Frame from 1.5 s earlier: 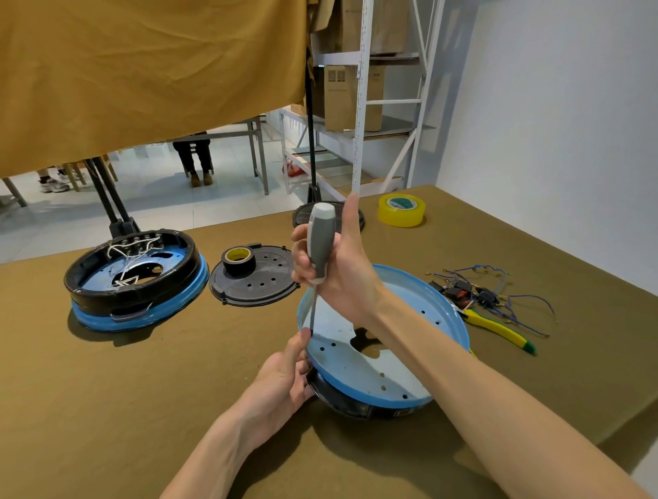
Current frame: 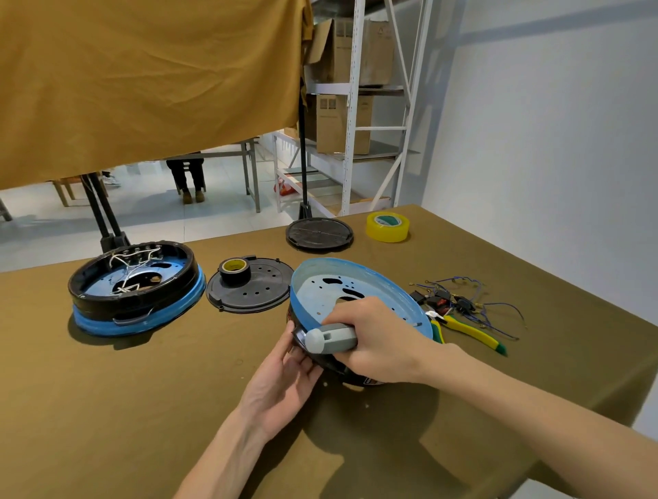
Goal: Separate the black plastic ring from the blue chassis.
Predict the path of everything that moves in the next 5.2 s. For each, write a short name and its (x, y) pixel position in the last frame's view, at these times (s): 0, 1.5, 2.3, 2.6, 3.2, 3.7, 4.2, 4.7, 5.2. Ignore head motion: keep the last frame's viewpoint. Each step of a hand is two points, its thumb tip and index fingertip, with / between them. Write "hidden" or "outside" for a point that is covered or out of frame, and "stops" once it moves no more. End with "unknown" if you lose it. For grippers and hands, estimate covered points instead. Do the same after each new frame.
blue round metal chassis: (358, 307) (330, 290) (359, 296) (363, 294) (370, 288) (360, 279) (394, 278) (371, 270) (392, 266)
black plastic ring: (341, 362) (322, 333) (320, 342) (322, 343) (310, 352) (306, 361) (321, 354) (317, 362) (359, 337)
gray-handled screwdriver: (344, 337) (351, 314) (385, 327) (394, 328) (385, 294) (363, 311) (364, 309) (376, 318) (378, 294)
left hand: (297, 324)/(320, 327) (291, 322)/(307, 314) (254, 317)/(285, 322) (276, 330)/(276, 335) (248, 313)/(266, 325) (246, 315)/(260, 325) (264, 332)/(276, 330) (261, 337)/(267, 345) (264, 316)/(293, 327)
right hand: (333, 345)/(330, 349) (325, 329)/(338, 328) (367, 338)/(374, 336) (379, 336)/(381, 337) (379, 307)/(372, 306) (356, 318)/(357, 317) (355, 313)/(356, 314) (371, 318)/(366, 317) (368, 299)/(366, 297)

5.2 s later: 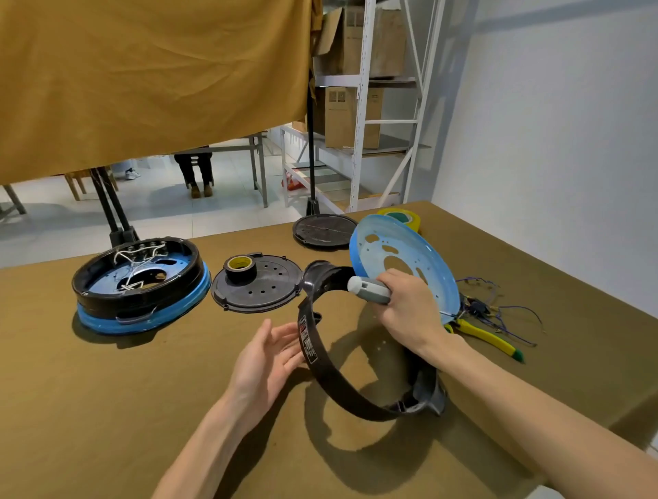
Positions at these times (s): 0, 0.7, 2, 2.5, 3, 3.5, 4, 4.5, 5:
blue round metal chassis: (404, 268) (363, 279) (365, 293) (366, 295) (363, 297) (361, 293) (357, 286) (363, 291) (348, 251)
black plastic ring: (368, 342) (360, 398) (365, 402) (369, 409) (371, 407) (378, 404) (377, 396) (381, 397) (382, 355)
gray-handled screwdriver: (389, 296) (359, 341) (343, 255) (338, 264) (342, 266) (342, 263) (354, 257) (341, 260) (400, 274)
left hand: (269, 318)/(299, 329) (310, 329)/(320, 328) (311, 332)/(322, 336) (320, 338)/(323, 338) (319, 340)/(323, 342) (325, 333)/(322, 338) (325, 329)/(321, 332) (327, 333)/(328, 326) (324, 311)/(324, 295)
right hand: (378, 302)/(376, 300) (342, 339)/(341, 335) (352, 197)/(336, 248) (333, 212)/(330, 229) (327, 216)/(332, 243) (329, 207)/(328, 231) (329, 209)/(346, 225) (322, 212)/(320, 231) (397, 254)/(414, 281)

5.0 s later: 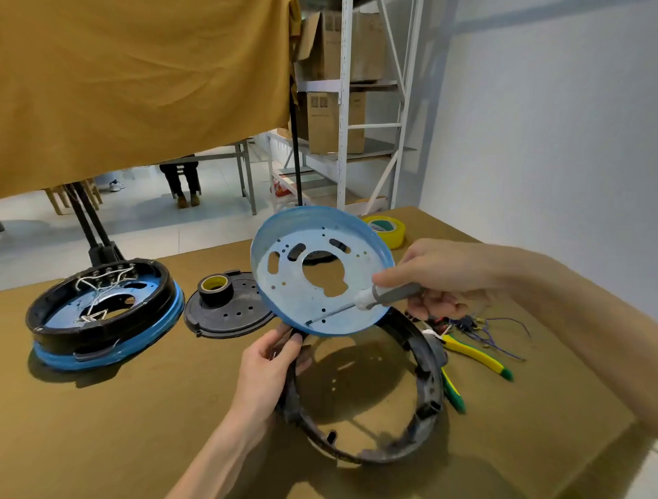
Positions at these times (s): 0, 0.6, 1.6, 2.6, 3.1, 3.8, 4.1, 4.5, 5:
blue round metal chassis: (323, 271) (370, 230) (346, 294) (346, 305) (339, 305) stops
black plastic ring: (362, 384) (321, 348) (298, 315) (305, 310) (303, 309) (303, 310) (302, 310) (304, 308) (303, 304)
gray-handled screwdriver: (375, 297) (418, 345) (398, 325) (411, 330) (401, 341) (407, 334) (410, 334) (416, 328) (413, 322)
left hand: (298, 337)/(298, 320) (305, 303)/(303, 269) (302, 295)/(279, 253) (323, 300)/(298, 264) (319, 296)/(294, 258) (323, 298)/(294, 258) (322, 300)/(295, 260) (325, 301)/(297, 262) (323, 293)/(293, 256)
right hand: (371, 277)/(391, 304) (404, 336)/(398, 374) (391, 330)/(407, 343) (402, 345)/(423, 333) (392, 352)/(404, 353) (398, 345)/(404, 339) (399, 344)/(420, 335) (406, 337)/(425, 328) (405, 332)/(419, 318)

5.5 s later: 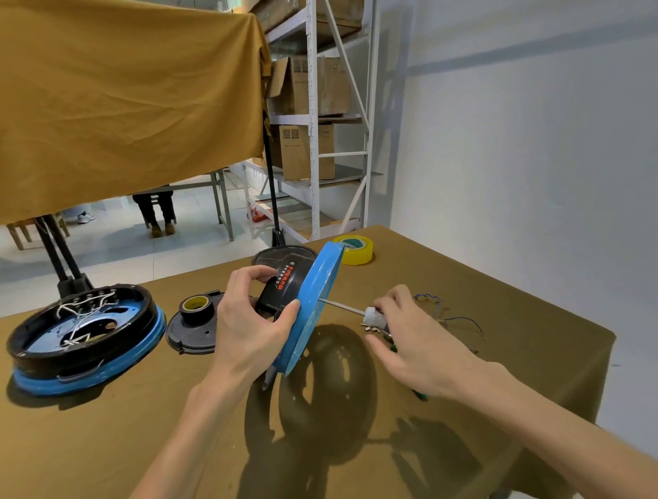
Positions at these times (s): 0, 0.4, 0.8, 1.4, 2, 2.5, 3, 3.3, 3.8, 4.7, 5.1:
blue round metal chassis: (311, 307) (310, 307) (316, 306) (322, 298) (326, 295) (339, 249) (336, 250) (323, 319) (326, 367) (289, 433) (292, 441)
black plastic ring: (281, 311) (279, 311) (289, 309) (292, 314) (296, 318) (291, 327) (291, 322) (298, 318) (310, 281) (281, 336) (280, 346)
gray-handled screwdriver: (373, 317) (380, 328) (333, 302) (338, 306) (343, 306) (341, 315) (343, 306) (358, 299) (384, 314) (388, 358) (369, 376)
left hand: (298, 301)/(275, 269) (298, 301)/(270, 267) (292, 289)/(292, 283) (288, 301)/(291, 291) (287, 300)/(293, 294) (291, 298)/(297, 297) (288, 287)/(298, 288) (303, 307)/(303, 296) (336, 306)/(328, 286) (331, 351)/(322, 342) (324, 352)/(304, 351)
right hand: (365, 330)/(370, 315) (376, 331)/(381, 326) (301, 297)/(317, 311) (307, 311)/(320, 318) (310, 309)/(330, 320) (315, 314)/(320, 322) (313, 301)/(320, 313) (322, 300)/(322, 310) (353, 298)/(349, 318) (353, 354)/(361, 361) (336, 381)/(349, 378)

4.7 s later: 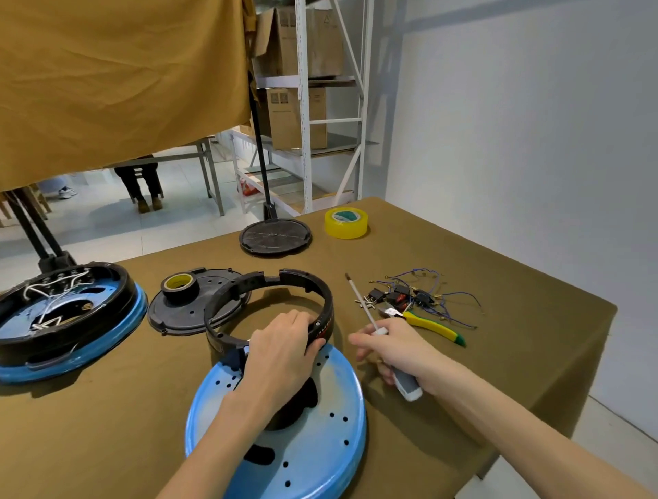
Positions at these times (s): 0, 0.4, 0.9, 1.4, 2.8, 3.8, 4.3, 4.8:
blue round metal chassis: (280, 417) (283, 425) (288, 382) (297, 404) (331, 378) (294, 321) (291, 364) (308, 386)
black plastic ring: (269, 317) (268, 327) (280, 336) (275, 329) (227, 336) (261, 362) (265, 411) (267, 453)
gray-handled screwdriver: (383, 337) (364, 356) (375, 351) (383, 348) (418, 348) (285, 376) (321, 314) (283, 277)
left hand: (323, 331)/(314, 322) (316, 333)/(294, 331) (342, 332)/(303, 356) (296, 349)/(288, 344) (266, 348)/(261, 343) (219, 328)/(252, 326) (176, 330)/(228, 354) (232, 326)/(253, 353)
right hand: (347, 335)/(355, 341) (329, 363)/(342, 359) (342, 362)/(358, 348) (361, 362)/(356, 346) (380, 338)/(377, 345) (267, 392)/(281, 377) (318, 328)/(305, 304) (293, 274)/(300, 256)

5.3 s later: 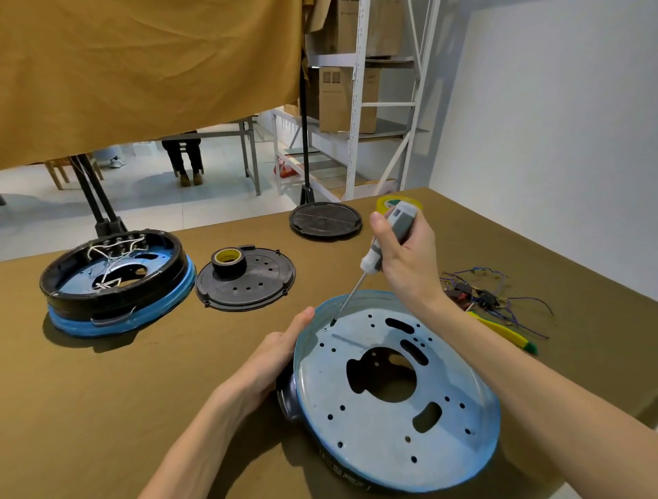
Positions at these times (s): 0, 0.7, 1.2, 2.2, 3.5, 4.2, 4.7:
blue round metal chassis: (395, 388) (395, 389) (394, 388) (395, 377) (389, 360) (389, 364) (361, 297)
black plastic ring: (329, 448) (329, 449) (330, 447) (335, 436) (340, 422) (337, 424) (292, 298)
gray-handled screwdriver: (376, 254) (349, 258) (335, 259) (338, 271) (341, 258) (347, 261) (444, 282)
left hand: (317, 308)/(331, 342) (315, 306)/(329, 350) (317, 311)/(326, 356) (317, 309)/(315, 359) (315, 308)/(321, 344) (313, 309)/(323, 345) (319, 269)/(291, 262)
right hand: (374, 214)/(383, 227) (326, 230)/(357, 232) (316, 236)/(327, 210) (345, 268)/(322, 260) (329, 256)/(341, 232) (327, 257)/(339, 230) (442, 279)/(440, 289)

